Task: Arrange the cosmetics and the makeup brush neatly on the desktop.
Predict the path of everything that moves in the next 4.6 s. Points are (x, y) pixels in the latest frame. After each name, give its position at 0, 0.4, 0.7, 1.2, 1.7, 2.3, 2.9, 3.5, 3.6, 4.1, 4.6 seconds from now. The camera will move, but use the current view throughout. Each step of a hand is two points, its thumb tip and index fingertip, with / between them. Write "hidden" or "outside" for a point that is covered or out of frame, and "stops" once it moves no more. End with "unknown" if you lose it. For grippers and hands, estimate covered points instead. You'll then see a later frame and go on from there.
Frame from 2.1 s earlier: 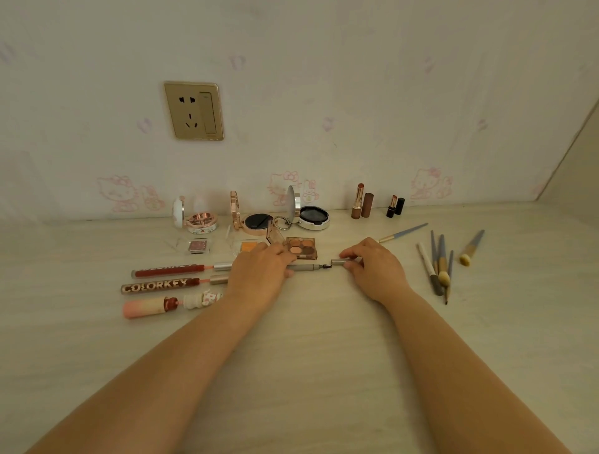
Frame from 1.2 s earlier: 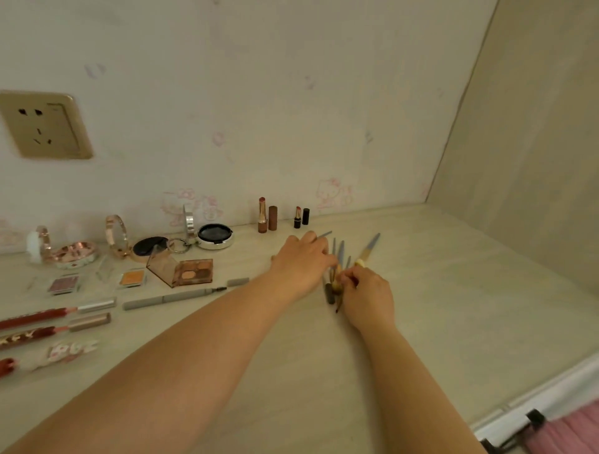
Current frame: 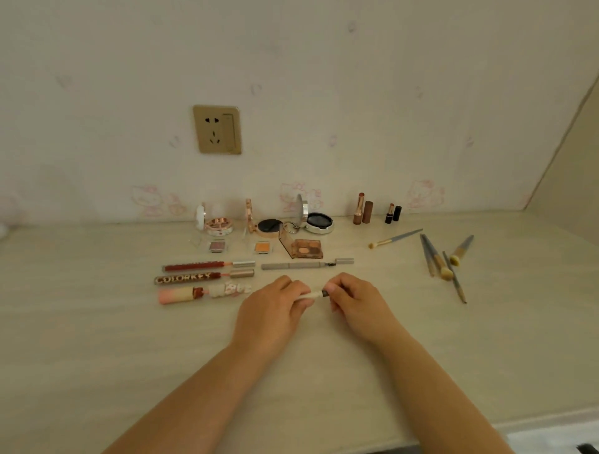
white eyeliner pen: (307, 296) (322, 296) (318, 299) (295, 288) (294, 278) stops
dark gray eyeliner cap: (327, 293) (336, 290) (334, 291) (376, 270) (351, 271) (342, 264) (341, 271) (346, 269) stops
left hand: (313, 297)/(308, 292) (320, 287)/(320, 300) (317, 286)/(321, 312) (290, 284)/(292, 304) (290, 273)/(292, 271) (306, 269)/(308, 262) (305, 270)/(306, 264) (347, 249)/(353, 239) (373, 235)/(378, 228) (415, 244)/(403, 242) (456, 274)/(443, 262)
right hand: (326, 283)/(325, 297) (338, 278)/(336, 292) (335, 277)/(333, 293) (375, 261)/(365, 275) (358, 271)/(341, 263) (349, 263)/(343, 260) (347, 266)/(342, 264) (415, 243)/(405, 240) (454, 243)/(445, 241) (469, 256)/(452, 250) (446, 267)/(438, 262)

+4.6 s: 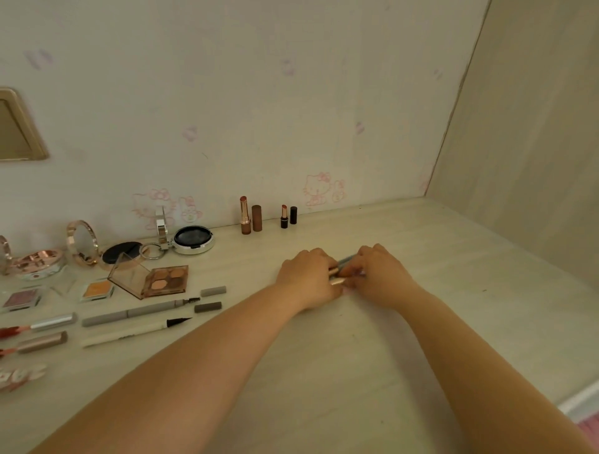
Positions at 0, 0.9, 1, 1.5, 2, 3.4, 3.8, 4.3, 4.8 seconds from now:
bunch of blue-handled makeup brushes: (343, 269) (322, 308) (320, 308) (295, 294) (298, 288) (296, 278) stops
left hand: (349, 285)/(338, 271) (332, 316)/(309, 282) (322, 317)/(307, 279) (284, 281)/(276, 260) (305, 298)/(298, 267) (305, 285)/(302, 263) (310, 287)/(297, 265) (315, 283)/(297, 266) (280, 281)/(272, 255)
right hand: (340, 278)/(333, 272) (318, 290)/(333, 306) (318, 284)/(333, 308) (292, 275)/(313, 291) (306, 272)/(319, 279) (309, 271)/(312, 278) (314, 261)/(322, 264) (311, 258)/(321, 263) (324, 259)/(332, 267)

